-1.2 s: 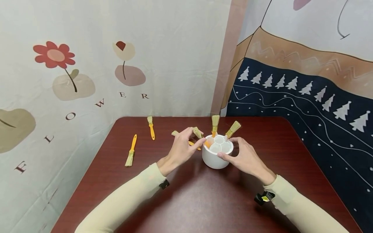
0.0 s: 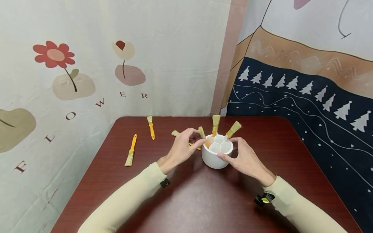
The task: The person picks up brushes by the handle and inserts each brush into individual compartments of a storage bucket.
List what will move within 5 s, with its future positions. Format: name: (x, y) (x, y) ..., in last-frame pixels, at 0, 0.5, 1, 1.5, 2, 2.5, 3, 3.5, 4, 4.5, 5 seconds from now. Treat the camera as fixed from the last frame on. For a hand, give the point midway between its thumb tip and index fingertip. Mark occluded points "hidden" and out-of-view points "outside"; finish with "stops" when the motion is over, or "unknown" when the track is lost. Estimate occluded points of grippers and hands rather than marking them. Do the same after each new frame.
yellow-handled brush: (189, 142) (189, 142) (189, 142) (189, 142) (189, 142) (189, 142) (186, 140) (186, 140) (184, 140) stops
left hand: (198, 140) (189, 139) (185, 138) (180, 137) (178, 138) (178, 138) (176, 138) (175, 139) (174, 141) (172, 142) (170, 140)

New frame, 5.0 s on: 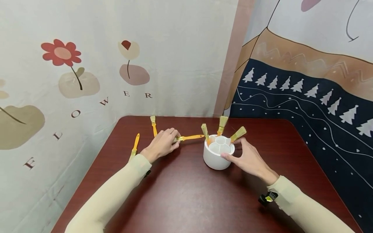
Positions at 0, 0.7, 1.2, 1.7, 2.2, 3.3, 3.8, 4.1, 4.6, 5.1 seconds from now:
yellow-handled brush: (185, 138) (184, 134) (185, 134) (185, 133) (186, 135) (188, 134) (190, 135) (193, 136) (200, 137) (202, 138)
left hand: (174, 140) (174, 136) (175, 135) (177, 135) (178, 136) (180, 135) (183, 136) (187, 137) (193, 138) (195, 138)

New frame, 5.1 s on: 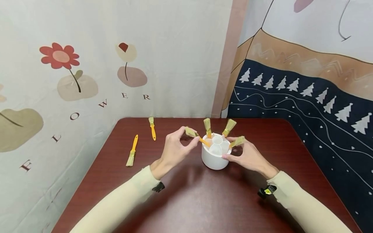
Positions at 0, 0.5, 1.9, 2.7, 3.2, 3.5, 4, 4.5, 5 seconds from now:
left hand: (192, 138) (196, 137) (198, 141) (176, 141) (149, 140) (140, 141) (134, 146) stops

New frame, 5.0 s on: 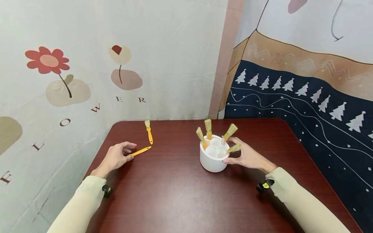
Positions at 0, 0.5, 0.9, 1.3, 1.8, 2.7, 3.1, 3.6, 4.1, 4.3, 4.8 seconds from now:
yellow-handled brush: (133, 155) (130, 155) (130, 154) (132, 150) (139, 142) (148, 141) (152, 141) (158, 141) (163, 142) (167, 143) (175, 143)
left hand: (129, 153) (124, 158) (124, 157) (126, 152) (132, 143) (141, 143) (147, 142) (153, 141) (158, 144) (161, 144) (170, 144)

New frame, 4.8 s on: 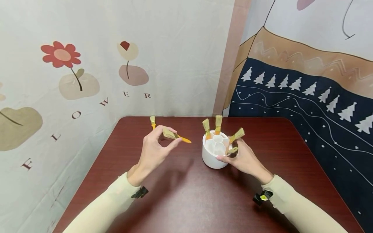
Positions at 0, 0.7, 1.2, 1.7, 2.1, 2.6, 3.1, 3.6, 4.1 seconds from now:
yellow-handled brush: (177, 137) (186, 137) (194, 138) (199, 139) (201, 140) stops
left hand: (173, 138) (183, 138) (191, 140) (195, 142) (198, 141) (200, 142) (201, 143) (199, 141) (182, 139)

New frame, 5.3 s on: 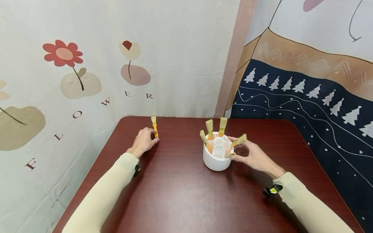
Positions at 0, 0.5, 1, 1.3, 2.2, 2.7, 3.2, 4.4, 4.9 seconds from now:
yellow-handled brush: (155, 127) (155, 127) (156, 128) (159, 128) (170, 135) (172, 134) stops
left hand: (152, 136) (152, 137) (153, 138) (152, 138) (152, 140) (161, 137) (167, 133) stops

